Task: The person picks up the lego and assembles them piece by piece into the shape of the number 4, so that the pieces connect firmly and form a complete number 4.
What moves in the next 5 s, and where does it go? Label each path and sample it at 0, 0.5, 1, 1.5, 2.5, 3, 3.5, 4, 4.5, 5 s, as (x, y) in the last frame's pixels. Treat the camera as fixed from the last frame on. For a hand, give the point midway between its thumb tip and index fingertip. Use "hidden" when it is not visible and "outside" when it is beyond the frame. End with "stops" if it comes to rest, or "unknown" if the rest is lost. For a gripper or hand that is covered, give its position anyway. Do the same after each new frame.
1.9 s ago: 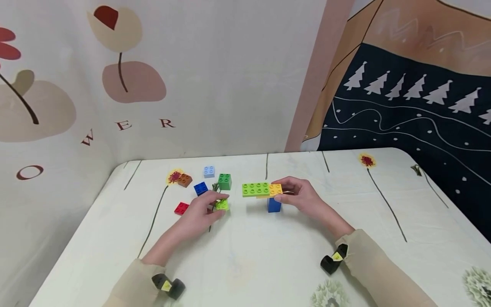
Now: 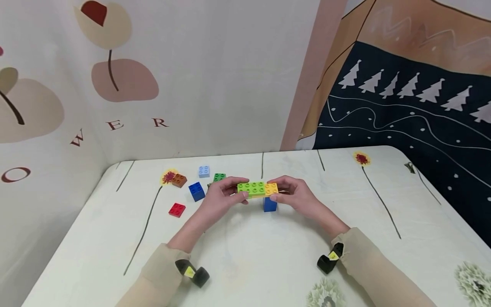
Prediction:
left hand: (242, 188) (244, 184) (244, 185) (245, 185) (245, 186) (245, 185) (235, 181) (205, 179) (169, 191) (158, 196)

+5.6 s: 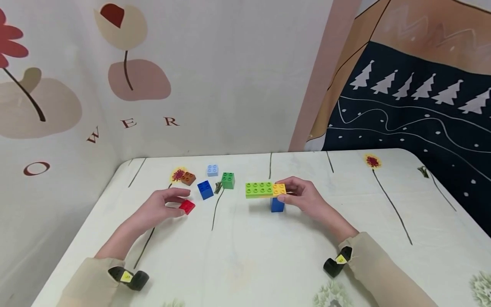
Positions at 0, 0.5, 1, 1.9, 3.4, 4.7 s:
red lego plate: (187, 206) (188, 206) (187, 207) (195, 211) (240, 180) (278, 183)
left hand: (180, 202) (183, 203) (181, 207) (188, 212) (234, 182) (273, 184)

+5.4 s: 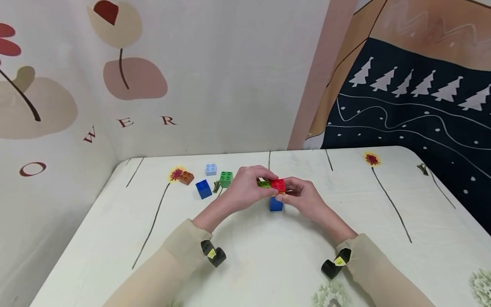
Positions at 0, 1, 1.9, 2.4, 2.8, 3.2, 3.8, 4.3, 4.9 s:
left hand: (272, 186) (271, 186) (271, 188) (273, 189) (271, 189) (266, 187) (206, 178) (195, 183) (190, 184)

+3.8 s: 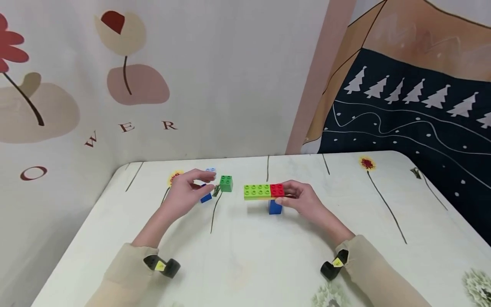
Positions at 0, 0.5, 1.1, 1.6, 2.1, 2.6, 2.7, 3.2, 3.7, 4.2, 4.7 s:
dark blue lego brick: (206, 198) (206, 198) (206, 198) (206, 198) (206, 192) (205, 193) (204, 193) (202, 189) (208, 187) (219, 183) (237, 178)
left hand: (207, 181) (196, 186) (191, 188) (193, 188) (198, 190) (197, 191) (197, 191) (195, 188) (200, 186) (211, 182) (228, 179)

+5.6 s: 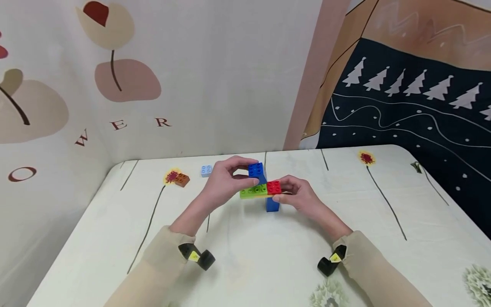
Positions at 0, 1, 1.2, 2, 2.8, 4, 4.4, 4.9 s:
dark blue lego brick: (257, 173) (272, 180) (271, 180) (273, 181) stops
left hand: (251, 171) (266, 179) (265, 178) (267, 179) (269, 179) (218, 163) (213, 169) (214, 174)

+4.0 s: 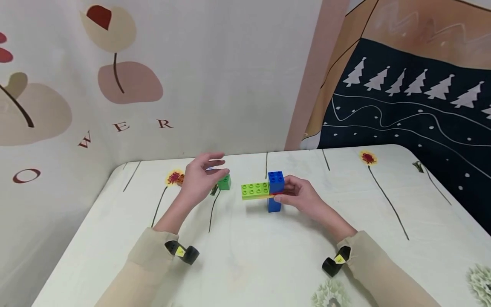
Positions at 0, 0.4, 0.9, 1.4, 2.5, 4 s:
left hand: (219, 164) (214, 169) (216, 175) (218, 177) (221, 182) (220, 182)

